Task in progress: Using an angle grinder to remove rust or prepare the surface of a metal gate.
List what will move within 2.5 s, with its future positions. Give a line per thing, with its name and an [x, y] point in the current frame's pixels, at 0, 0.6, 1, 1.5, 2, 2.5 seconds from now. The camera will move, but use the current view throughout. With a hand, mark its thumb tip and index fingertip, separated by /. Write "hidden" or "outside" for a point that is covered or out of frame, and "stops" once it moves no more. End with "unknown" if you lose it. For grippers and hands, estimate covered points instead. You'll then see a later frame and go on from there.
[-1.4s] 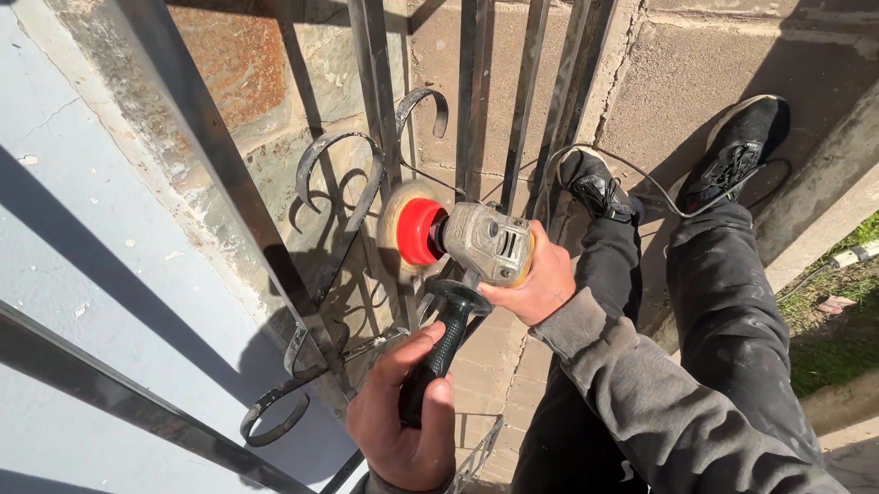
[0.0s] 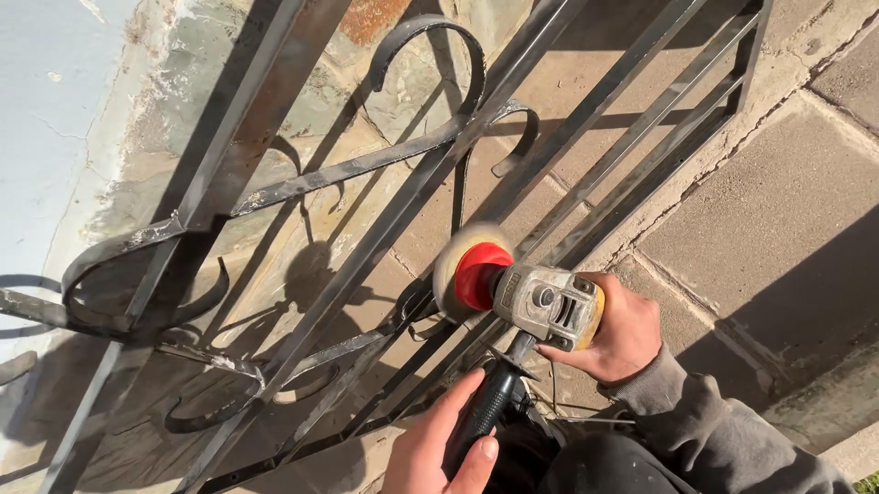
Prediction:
angle grinder with red wire cup brush: [536, 302] [546, 238] [538, 246] [510, 304] [500, 298] [519, 271]
left hand: [489, 435]/[474, 374] [510, 384]/[486, 317] [510, 378]/[483, 319] [517, 418]/[494, 374] [507, 417]/[482, 372] [511, 404]/[486, 354]
right hand: [541, 342]/[580, 274] [551, 273]/[593, 210] [544, 282]/[579, 217] [531, 329]/[545, 263] [522, 325]/[536, 259] [535, 310]/[559, 245]

